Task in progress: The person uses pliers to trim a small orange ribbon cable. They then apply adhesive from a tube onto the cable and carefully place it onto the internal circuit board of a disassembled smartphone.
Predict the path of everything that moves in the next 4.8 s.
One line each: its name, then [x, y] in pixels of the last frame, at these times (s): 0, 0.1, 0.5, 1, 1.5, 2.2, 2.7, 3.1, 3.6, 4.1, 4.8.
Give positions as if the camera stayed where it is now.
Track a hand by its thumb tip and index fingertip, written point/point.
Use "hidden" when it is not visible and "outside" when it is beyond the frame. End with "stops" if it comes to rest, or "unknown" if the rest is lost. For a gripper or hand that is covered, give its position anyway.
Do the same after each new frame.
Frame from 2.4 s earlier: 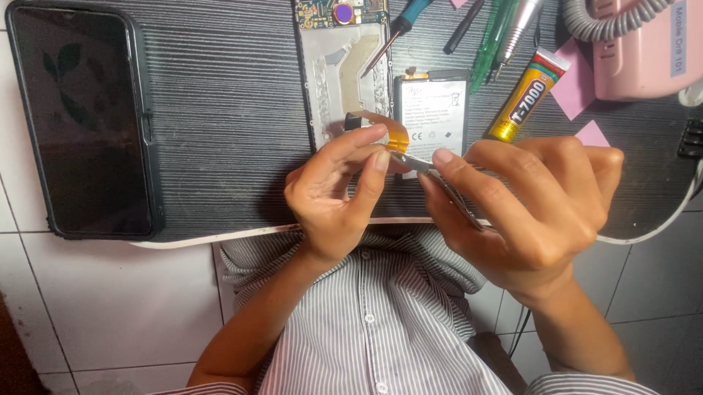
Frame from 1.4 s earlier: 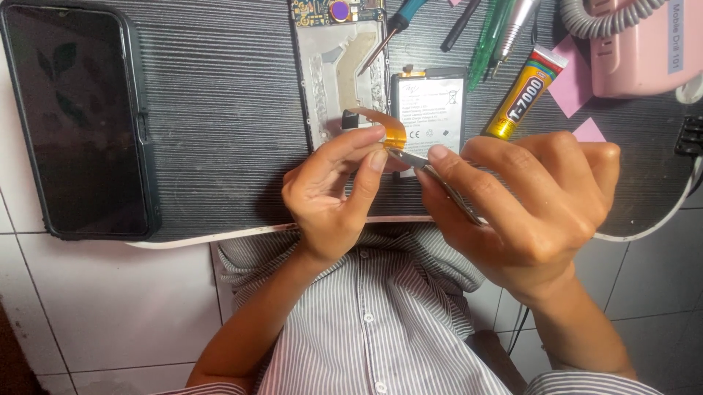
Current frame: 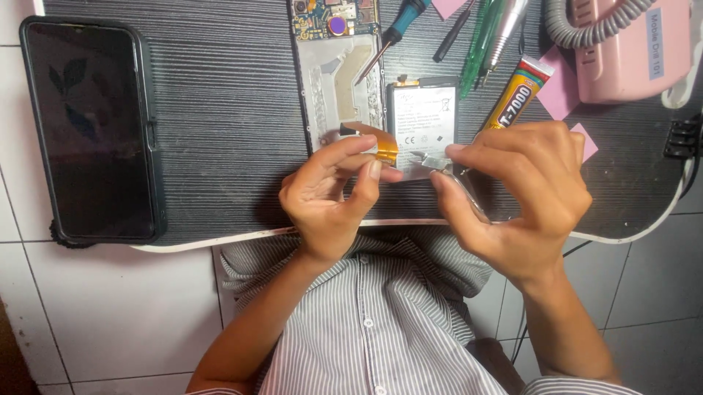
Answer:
black and orange ribbon cable: [371, 134] [374, 133] [374, 137] [350, 125] [348, 126] [336, 119] [344, 91] [346, 82] [337, 75] [334, 54] [421, 5]
metal cutting pliers: [459, 187] [471, 183] [662, 143] [637, 131] [632, 145] stops
blue-handled screwdriver: [393, 35] [393, 35] [393, 35] [393, 35] [393, 35] [384, 24] [540, 7] [532, 6] stops
disassembled smartphone: [339, 75] [339, 75] [339, 75] [339, 75] [339, 75] [339, 75] [339, 75] [342, 85] [332, 73] [333, 50] [405, 7]
left hand: [377, 160]/[371, 143] [377, 159]/[372, 143] [371, 167]/[373, 150] [352, 142]/[346, 134] [315, 118]/[318, 110] [307, 114]/[314, 114] [336, 62]/[334, 59] [305, 57]/[283, 18] [352, 126]/[274, 22] [356, 79]/[271, 2] outside
right hand: [436, 166]/[456, 158] [452, 164]/[470, 152] [646, 141]/[672, 127] [622, 119]/[656, 110] [530, 84]/[506, 55] [421, 4]/outside [532, 5]/outside [402, 45]/[383, 29] [402, 31]/outside [369, 25]/[357, 11] outside

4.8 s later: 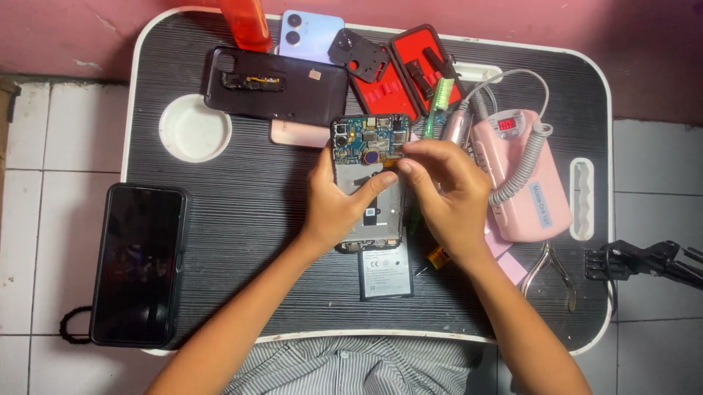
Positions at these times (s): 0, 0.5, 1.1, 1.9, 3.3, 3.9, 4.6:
black and orange ribbon cable: [372, 192] [371, 207] [371, 213] [371, 220] [369, 233] [338, 191] [317, 175]
disassembled smartphone: [368, 182] [372, 183] [370, 186] [371, 189] [369, 217] [330, 180] [309, 165]
left hand: [400, 178]/[367, 147] [386, 178]/[362, 151] [384, 180]/[363, 153] [386, 184]/[363, 160] [387, 200]/[377, 183] [344, 150]/[334, 136] [318, 134]/[307, 118]
right hand: [402, 160]/[409, 144] [399, 171]/[404, 167] [400, 175]/[425, 160] [400, 175]/[416, 153] [397, 195]/[405, 193] [545, 186]/[544, 185] [519, 288]/[514, 276]

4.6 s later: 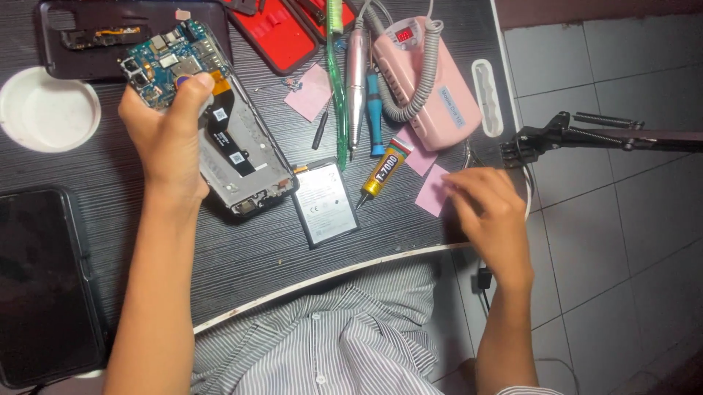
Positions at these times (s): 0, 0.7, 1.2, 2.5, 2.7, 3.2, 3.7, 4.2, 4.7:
black and orange ribbon cable: [220, 126] [245, 173] hidden hidden hidden hidden hidden hidden hidden
disassembled smartphone: [209, 118] [243, 164] [244, 157] stops
yellow T-7000 glue tube: [384, 168] [406, 185] [379, 183] [316, 113] [321, 121] [334, 137] [337, 138] [332, 135] [346, 145]
small white glue cap: hidden hidden hidden hidden [401, 124] [448, 83] [438, 90] [489, 95] [453, 163]
left hand: [203, 76]/[184, 60] [249, 130]/[199, 97] [320, 144]/[311, 101] [312, 132]/[328, 116] [320, 135]/[337, 122] [330, 153]/[348, 144] [334, 153]/[353, 144] [329, 151]/[348, 138] [344, 165]/[360, 141]
right hand: [451, 190]/[445, 180] [403, 191]/[406, 173] [358, 199]/[380, 172] [394, 128]/[391, 118] [396, 141]/[394, 136] [459, 79]/[465, 68] [451, 80]/[457, 75] [500, 85]/[519, 70] [414, 175]/[412, 158]

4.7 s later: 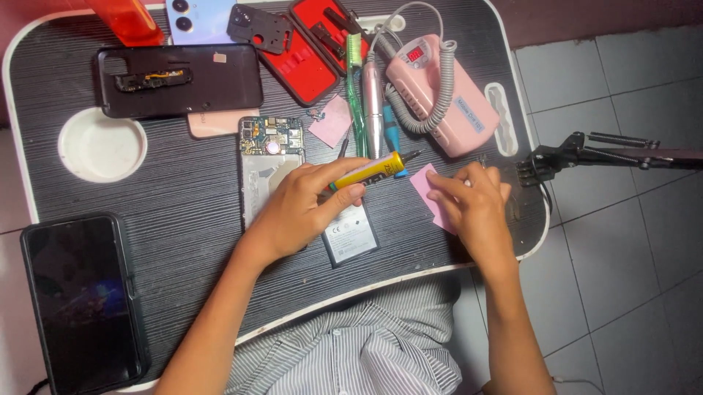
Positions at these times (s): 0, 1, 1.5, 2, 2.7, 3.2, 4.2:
yellow T-7000 glue tube: [367, 173] [375, 181] [304, 129] [300, 128] [321, 145] [321, 146] [327, 143]
small white glue cap: [468, 183] [483, 172] hidden hidden hidden hidden [442, 104]
pink paper square: [332, 121] [332, 121] [332, 121] [343, 120] [358, 92] [382, 79] [252, 134]
pink paper square: [429, 187] [450, 154] [431, 170] [410, 186] stops
left hand: [364, 191]/[379, 167] [371, 198]/[385, 177] [300, 148]/[317, 117] [298, 145]/[314, 118] [318, 158]/[334, 133] [315, 161]/[335, 136] [328, 157]/[326, 121]
right hand: [430, 195]/[427, 179] [462, 152]/[462, 130] [351, 148]/[364, 129] [347, 126]/[350, 127] [375, 101]/[366, 93] [409, 65]/[416, 98] [450, 97]/[450, 90]

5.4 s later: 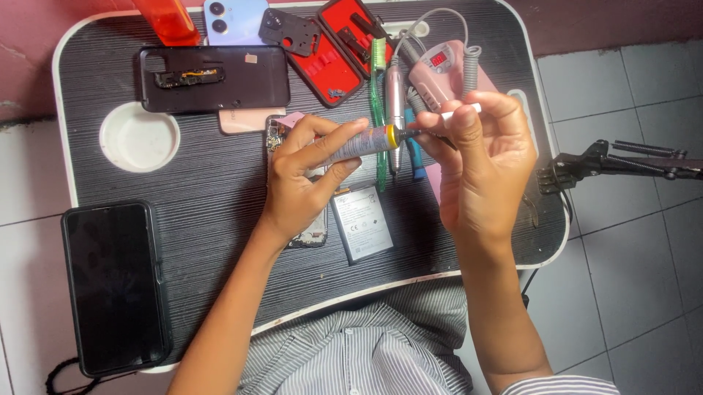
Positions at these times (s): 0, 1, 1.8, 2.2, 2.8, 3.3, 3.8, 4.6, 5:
small white glue cap: [461, 112] [461, 113] [458, 117] [440, 125] [467, 124] [468, 126] stops
left hand: [357, 158]/[360, 123] [358, 159]/[361, 122] [357, 160]/[359, 126] [370, 171]/[372, 137] [367, 165]/[369, 130] stops
right hand: [468, 106]/[469, 104] [465, 107]/[470, 107] [459, 111]/[471, 113] [437, 121]/[451, 120] [474, 115]/[479, 118] [475, 119]/[480, 119] [472, 120]/[479, 122] [471, 120]/[480, 122] [465, 122]/[481, 124]

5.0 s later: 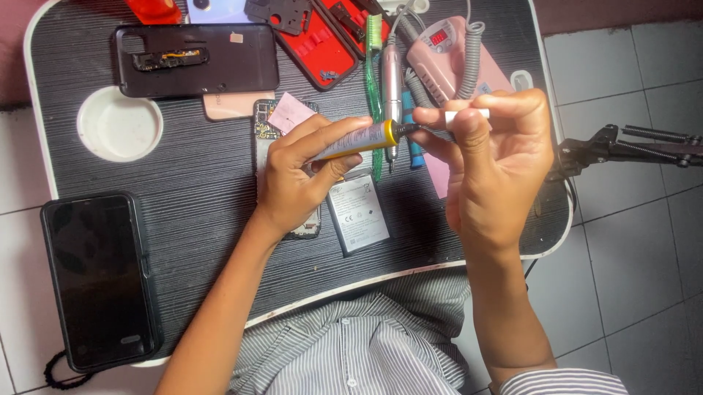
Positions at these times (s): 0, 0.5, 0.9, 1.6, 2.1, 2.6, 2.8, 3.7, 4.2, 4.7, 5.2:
yellow T-7000 glue tube: [357, 139] [362, 140] [369, 148] [374, 171] [383, 165] [413, 72] [410, 68] [399, 74] [392, 77] stops
small white glue cap: [467, 115] [418, 129] [416, 145] [410, 177] [422, 169] [454, 97] [441, 92] hidden hidden hidden [403, 125]
pink paper square: [290, 113] [290, 113] [290, 113] [290, 113] [290, 113] [290, 113] [290, 113] [290, 113] [290, 113] [328, 90] [324, 88]
left hand: [359, 157]/[363, 120] [360, 156]/[364, 121] [358, 164]/[371, 128] [357, 154]/[375, 151] [349, 147]/[364, 138] [336, 107]/[297, 67] [285, 104]/[276, 74] [250, 91]/[263, 79] [241, 102]/[253, 99] [243, 104]/[253, 107] [264, 112]/[238, 112]
right hand: [466, 108]/[484, 110] [429, 127]/[423, 119] [435, 143]/[431, 145] [417, 165]/[415, 198] [419, 179]/[422, 185] [453, 106]/[457, 126] [442, 94]/[453, 110] [139, 374]/[120, 345] [354, 182]/[333, 132] [343, 92]/[361, 65] [313, 141]/[319, 106]

